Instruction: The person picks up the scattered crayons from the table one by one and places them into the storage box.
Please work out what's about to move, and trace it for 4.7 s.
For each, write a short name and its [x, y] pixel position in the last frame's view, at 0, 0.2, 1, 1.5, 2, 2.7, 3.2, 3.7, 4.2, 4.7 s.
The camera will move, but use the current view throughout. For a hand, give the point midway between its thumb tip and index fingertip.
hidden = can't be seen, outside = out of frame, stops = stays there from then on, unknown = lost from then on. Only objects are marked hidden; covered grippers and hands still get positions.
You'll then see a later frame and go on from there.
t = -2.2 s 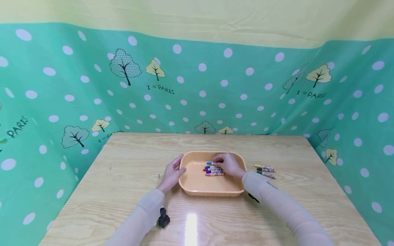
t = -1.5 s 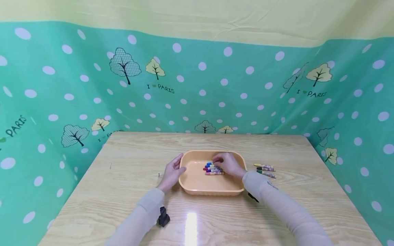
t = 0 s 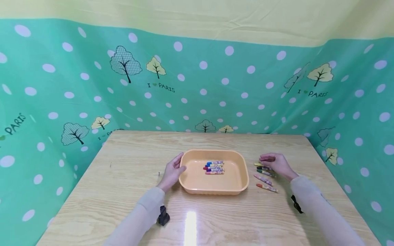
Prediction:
yellow crayon: [263, 165] [264, 165] [263, 163] [262, 161] [257, 151] [232, 159] [218, 170] stops
right hand: [260, 161] [262, 163] [260, 162] [259, 161] [254, 151] [229, 159] [214, 171] [212, 172] [212, 171] [247, 154]

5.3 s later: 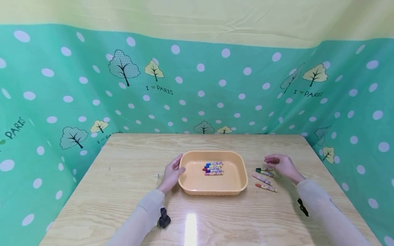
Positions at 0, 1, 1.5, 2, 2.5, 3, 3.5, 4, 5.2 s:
dark brown crayon: [265, 169] [264, 156] [237, 155] [218, 169] [215, 178] [217, 189] stops
green crayon: [265, 173] [265, 173] [265, 173] [265, 173] [265, 173] [265, 173] [265, 173] [264, 173] [257, 156]
right hand: [265, 163] [264, 157] [237, 156] [217, 170] [212, 174] [222, 166] [258, 163] [263, 170] [257, 157]

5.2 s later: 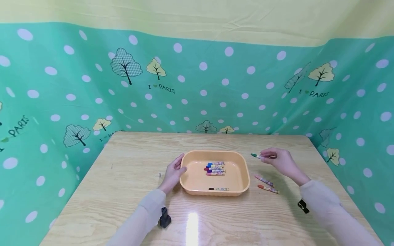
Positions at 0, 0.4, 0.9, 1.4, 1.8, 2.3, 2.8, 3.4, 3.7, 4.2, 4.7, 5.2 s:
green crayon: [260, 157] [236, 164] [217, 172] [217, 174] [218, 186] stops
pink crayon: [264, 180] [264, 180] [264, 180] [264, 180] [264, 180] [264, 180] [264, 180] [264, 181] [264, 182] [269, 169] [248, 158] [221, 169]
right hand: [260, 158] [236, 165] [214, 172] [215, 175] [220, 170] [245, 162] [264, 176] [264, 183] [266, 182] [268, 169] [249, 159] [221, 171]

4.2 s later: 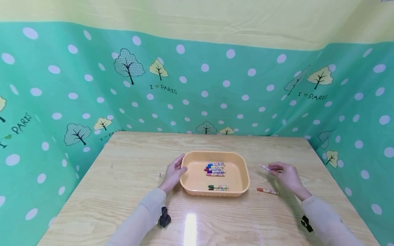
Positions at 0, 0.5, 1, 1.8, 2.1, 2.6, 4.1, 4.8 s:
pink crayon: [268, 169] [248, 159] [221, 169] [216, 177] stops
orange crayon: [267, 191] [267, 191] hidden hidden hidden hidden [266, 188] [255, 167]
right hand: [268, 170] [249, 160] [222, 171] [215, 177] [215, 175] [232, 170] [265, 188] [255, 168]

